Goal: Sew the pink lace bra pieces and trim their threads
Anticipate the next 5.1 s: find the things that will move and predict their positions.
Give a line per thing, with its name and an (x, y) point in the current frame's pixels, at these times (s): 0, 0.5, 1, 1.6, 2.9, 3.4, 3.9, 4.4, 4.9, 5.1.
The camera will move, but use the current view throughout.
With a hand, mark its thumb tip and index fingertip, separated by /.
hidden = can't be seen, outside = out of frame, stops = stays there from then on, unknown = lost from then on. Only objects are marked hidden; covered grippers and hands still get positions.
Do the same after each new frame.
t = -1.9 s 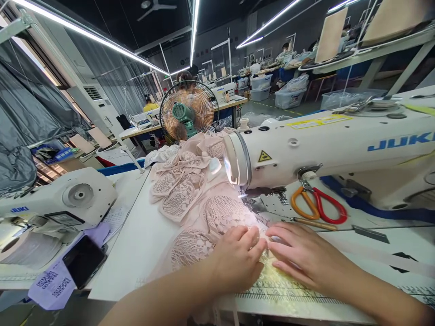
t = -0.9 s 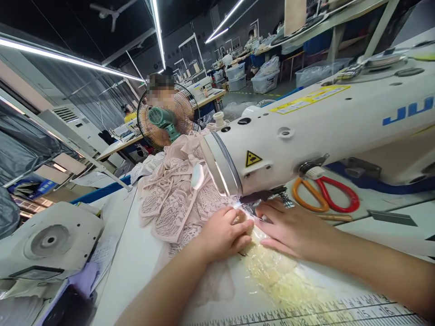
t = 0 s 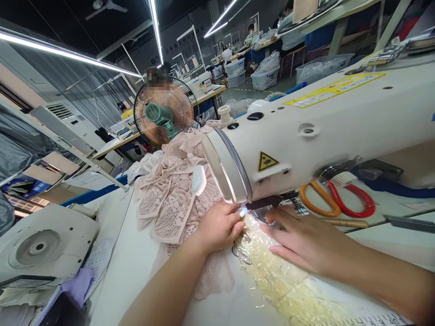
pink lace bra piece: (209, 237) (208, 262) (217, 256) (229, 263) (252, 263) (251, 253) (252, 249) (237, 226) (229, 211) (228, 209)
left hand: (244, 224)/(245, 215) (222, 248)/(227, 250) (223, 217)/(224, 221) (225, 224)/(233, 207) (260, 239)/(244, 220) (241, 228)/(238, 223) (263, 294)/(241, 233) (239, 255)/(229, 211) (229, 231)/(221, 198) (227, 226)/(220, 196)
right hand: (273, 239)/(266, 232) (272, 240)/(267, 236) outside/(247, 275) (243, 279)/(260, 298) (280, 252)/(266, 250) (271, 241)/(262, 239) unknown

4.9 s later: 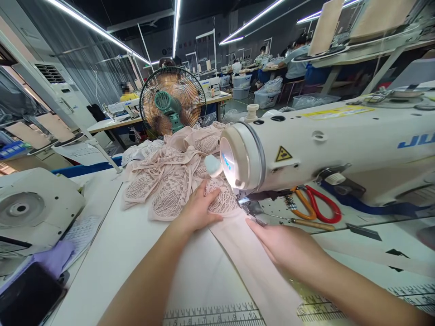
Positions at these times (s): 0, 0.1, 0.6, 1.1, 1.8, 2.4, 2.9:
pink lace bra piece: (224, 203) (223, 201) (219, 194) (217, 193) (216, 190) (214, 189) (213, 188)
left hand: (222, 220)/(219, 191) (220, 216)/(217, 189) (246, 231)/(239, 220) (252, 278)/(250, 262) (229, 236)/(239, 232) (232, 232)/(238, 230) (226, 222)/(232, 217)
right hand: (263, 240)/(248, 222) (262, 240)/(248, 224) (282, 263)/(264, 254) unknown

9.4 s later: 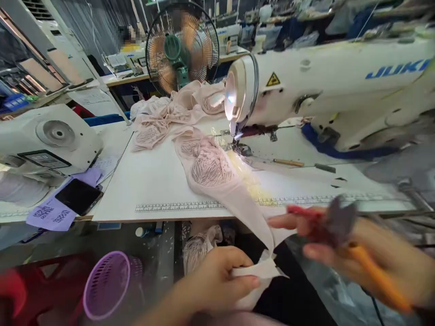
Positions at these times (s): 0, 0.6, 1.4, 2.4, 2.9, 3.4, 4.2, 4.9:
pink lace bra piece: (255, 283) (259, 280) (255, 281) (260, 285) (251, 281) (258, 289) (263, 292) (271, 288)
red and orange scissors: (343, 237) (276, 247) (259, 241) (252, 236) (265, 258) (279, 279) (275, 281) (302, 266)
left hand: (258, 284)/(257, 285) (250, 267)/(247, 276) (249, 250)/(245, 249) (262, 251)/(253, 253) (254, 253)/(235, 260) (261, 257)/(247, 260) (266, 259)/(248, 263) (268, 266)/(260, 265)
right hand: (287, 258)/(271, 244) (270, 257)/(275, 251) (266, 255)/(275, 247) (265, 249)/(270, 242) unknown

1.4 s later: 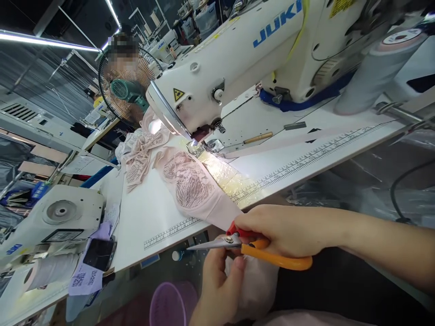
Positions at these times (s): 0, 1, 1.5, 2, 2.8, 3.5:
pink lace bra piece: (258, 285) (263, 287) (256, 285) (263, 292) (269, 294) (268, 290)
red and orange scissors: (243, 244) (237, 240) (261, 256) (286, 272) (290, 272) (298, 251)
left hand: (241, 255)/(245, 252) (252, 251)/(254, 252) (247, 255)/(242, 265) (254, 258)/(250, 263) (259, 258)/(253, 265) (257, 267)/(256, 266)

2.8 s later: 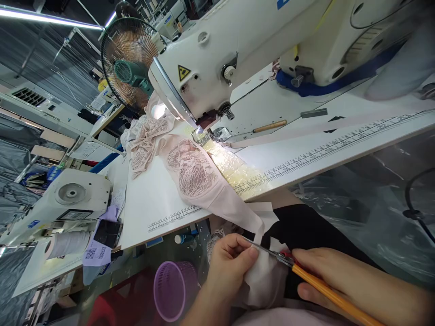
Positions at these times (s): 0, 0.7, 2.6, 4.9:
pink lace bra piece: (265, 281) (265, 277) (227, 247) (274, 269)
red and orange scissors: (289, 262) (300, 243) (292, 258) (353, 261)
left hand: (258, 248)/(251, 253) (256, 256)/(255, 255) (267, 262)/(268, 267) (264, 250)/(250, 214)
right hand: (289, 287)/(303, 291) (283, 259)/(302, 256) (308, 261)/(304, 265) (331, 264)/(327, 256)

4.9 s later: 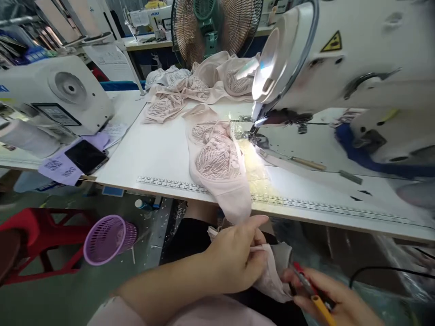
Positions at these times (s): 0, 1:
red and orange scissors: (313, 294) (300, 260)
left hand: (262, 254)/(269, 220) (273, 260)/(268, 263)
right hand: (295, 288)/(289, 280) (307, 285)/(283, 263)

